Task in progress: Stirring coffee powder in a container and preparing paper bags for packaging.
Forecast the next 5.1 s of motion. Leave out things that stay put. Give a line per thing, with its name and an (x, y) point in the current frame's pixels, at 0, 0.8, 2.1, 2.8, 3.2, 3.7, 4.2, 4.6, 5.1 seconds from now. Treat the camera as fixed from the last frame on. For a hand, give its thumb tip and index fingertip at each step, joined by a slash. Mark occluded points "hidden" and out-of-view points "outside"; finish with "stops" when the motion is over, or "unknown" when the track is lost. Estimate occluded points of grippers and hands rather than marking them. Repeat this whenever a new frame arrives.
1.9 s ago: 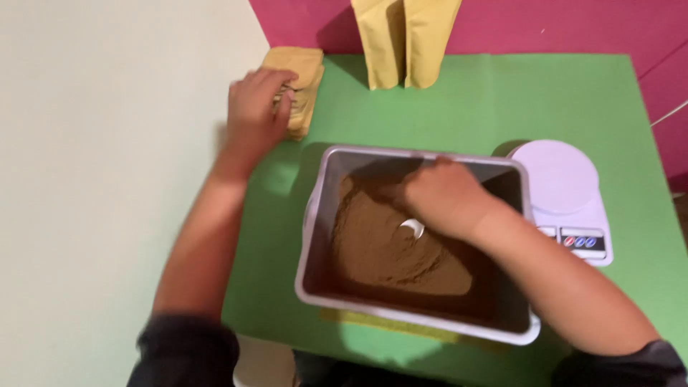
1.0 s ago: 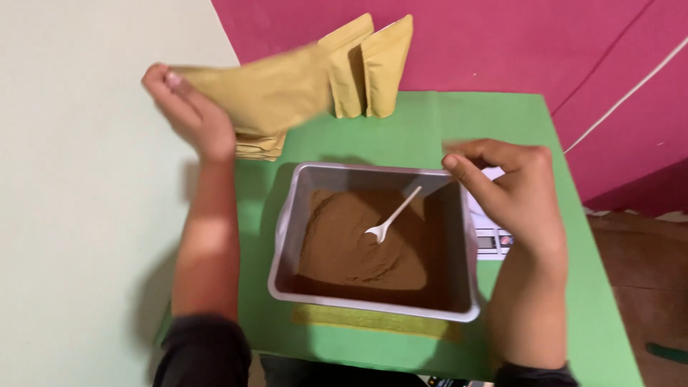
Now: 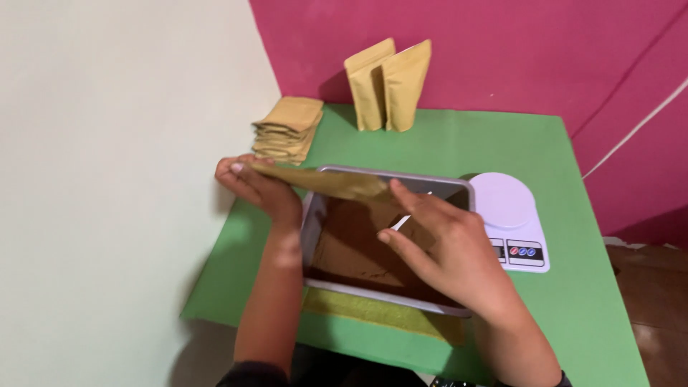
yellow-brown paper pouch: (320, 181) (311, 174) (398, 207) (393, 216) (390, 228) (319, 167) (288, 181) (299, 192) (298, 185)
white plastic spoon: (403, 220) (403, 220) (403, 220) (403, 220) (403, 220) (403, 220) (403, 230) (396, 230) (386, 232)
left hand: (228, 165)/(240, 162) (222, 169)/(238, 169) (354, 268)/(410, 139) (353, 255)/(415, 168) (323, 248)/(360, 218) (297, 199)/(297, 157) (289, 187)/(257, 159) (279, 189)/(264, 162) (274, 188)/(262, 159)
right hand: (391, 234)/(392, 185) (374, 252)/(384, 173) (453, 215)/(453, 228) (442, 223)/(442, 223) (453, 247)/(443, 248) (441, 179)/(427, 176) (412, 221)/(416, 224) (387, 197)/(379, 192) (395, 228)/(389, 227)

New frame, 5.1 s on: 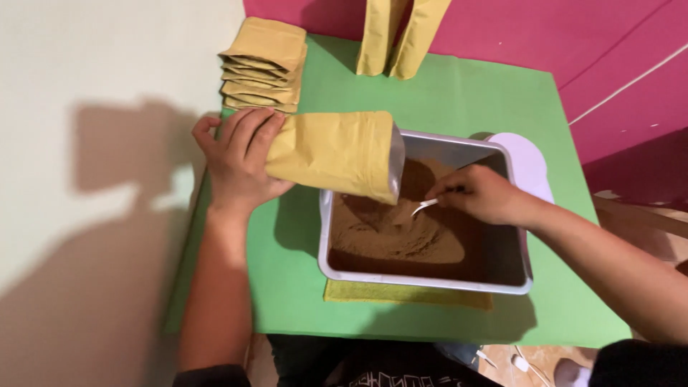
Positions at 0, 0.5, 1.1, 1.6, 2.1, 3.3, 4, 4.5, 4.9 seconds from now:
yellow-brown paper pouch: (333, 153) (337, 155) (305, 131) (328, 149) (330, 151) (351, 150) (343, 153) (327, 150) (276, 133)
white plastic spoon: (424, 204) (441, 147) (434, 164) (407, 206) (442, 133) (416, 227) (430, 138) (432, 112) (427, 208)
left hand: (293, 156)/(283, 115) (290, 171)/(289, 127) (294, 183)/(292, 146) (288, 172)/(282, 126) (287, 179)/(282, 133) (304, 159)/(302, 126) (300, 181)/(303, 137) (301, 193)/(300, 142) (315, 197)/(312, 159)
right hand: (436, 201)/(426, 198) (463, 140)/(449, 146) (461, 167)/(450, 160) (414, 202)/(402, 206) (468, 118)/(451, 129) (423, 222)/(412, 225) (447, 132)/(434, 129) (484, 141)/(470, 124) (451, 205)/(435, 202)

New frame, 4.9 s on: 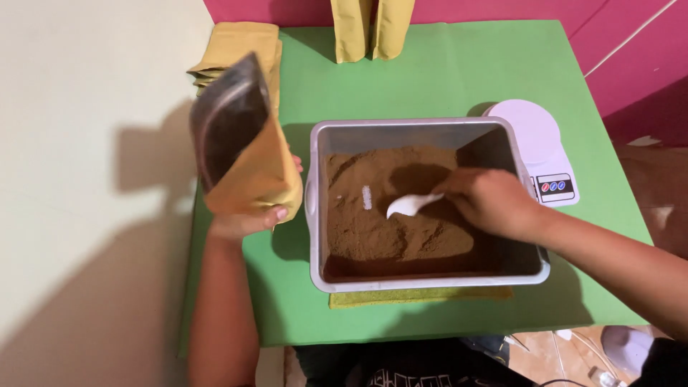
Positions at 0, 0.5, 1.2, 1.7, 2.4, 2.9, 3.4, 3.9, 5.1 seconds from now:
yellow-brown paper pouch: (247, 151) (326, 165) (326, 161) (262, 136) (329, 174) (330, 175) (328, 165) stops
white plastic spoon: (426, 200) (457, 199) (448, 155) (441, 123) (451, 152) (458, 174) (377, 145) (422, 177) (410, 129)
left hand: (301, 209)/(291, 170) (287, 196)/(280, 150) (290, 203)/(284, 150) (283, 187)/(274, 171) (299, 192)/(284, 151) (293, 196)/(283, 152) (296, 202)/(286, 152) (300, 202)/(290, 150) (298, 200)/(289, 156)
right hand: (452, 193)/(434, 191) (474, 191)/(459, 194) (399, 158)/(371, 153) (481, 122)/(460, 115) (389, 218)/(382, 215) (472, 162)/(455, 168) (403, 154)/(398, 152) (442, 173)/(427, 168) (437, 116)/(416, 125)

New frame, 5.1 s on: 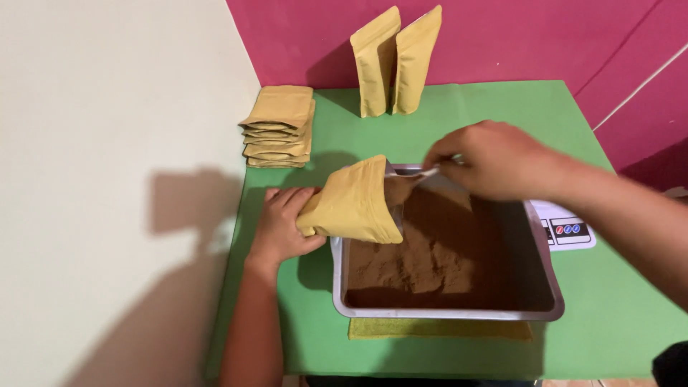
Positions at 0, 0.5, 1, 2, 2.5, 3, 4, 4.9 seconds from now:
yellow-brown paper pouch: (350, 202) (348, 198) (350, 199) (280, 182) (258, 179) (236, 183) outside (612, 127)
white plastic spoon: (424, 174) (454, 179) (456, 243) (447, 220) (451, 238) stops
left hand: (322, 234)/(317, 194) (324, 232)/(318, 189) (328, 238)/(319, 190) (302, 221)/(294, 196) (304, 222)/(296, 182) (283, 222)/(267, 169) outside/(428, 356) unknown
right hand: (444, 164)/(426, 171) (487, 171)/(470, 167) (465, 232)/(452, 235) (477, 201)/(465, 177) (592, 248)/(566, 233) (558, 242)/(553, 237) outside/(527, 384) (594, 167)/(600, 168)

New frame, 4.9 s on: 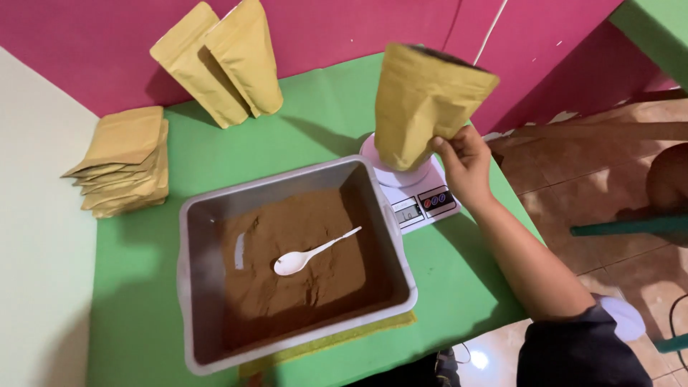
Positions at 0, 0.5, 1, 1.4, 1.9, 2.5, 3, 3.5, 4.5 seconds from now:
yellow-brown paper pouch: (424, 108) (411, 121) (411, 121) (411, 121) (411, 121) (411, 121) (411, 121) (411, 121) (66, 135)
gray plastic tub of coffee powder: (292, 260) (292, 260) (292, 260) (292, 260) (292, 260) (292, 260) (287, 234) (268, 194) (267, 190)
right hand: (439, 140)/(444, 140) (502, 141)/(517, 152) (499, 146)/(486, 142) (488, 135)/(497, 146) (494, 148)/(482, 148) (492, 145)/(501, 133) (384, 287)/(384, 282) (347, 251)/(337, 223) (75, 89)/(128, 109)

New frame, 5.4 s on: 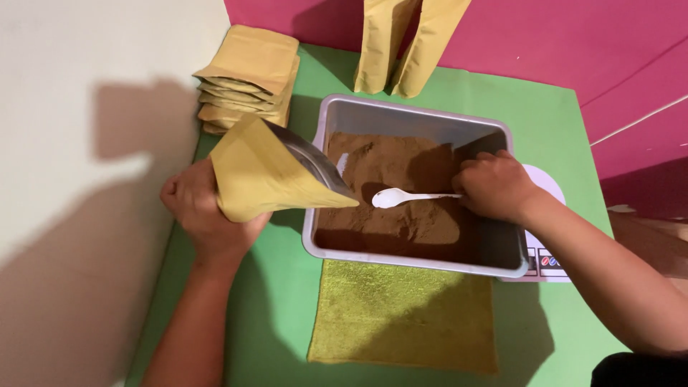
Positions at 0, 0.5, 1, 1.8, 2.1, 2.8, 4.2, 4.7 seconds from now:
yellow-brown paper pouch: (274, 172) (287, 172) (298, 170) (303, 176) (300, 173) (435, 275) (441, 307) (503, 249)
white plastic spoon: (419, 197) (372, 193) (385, 217) (356, 158) (441, 152) (459, 227) (459, 227) hidden
left hand: (260, 178)/(215, 161) (258, 180)/(218, 163) (254, 181)/(230, 155) (274, 204)/(254, 169) (287, 211)/(253, 163) (430, 350)/(386, 278) (448, 363)/(423, 292) outside/(473, 295)
right hand: (464, 203)/(466, 191) (386, 188)/(374, 185) (400, 214)/(389, 212) (378, 179)/(377, 164) (491, 165)/(472, 141) (448, 318)/(447, 319) (464, 356)/(491, 278) (490, 369)/(516, 304)

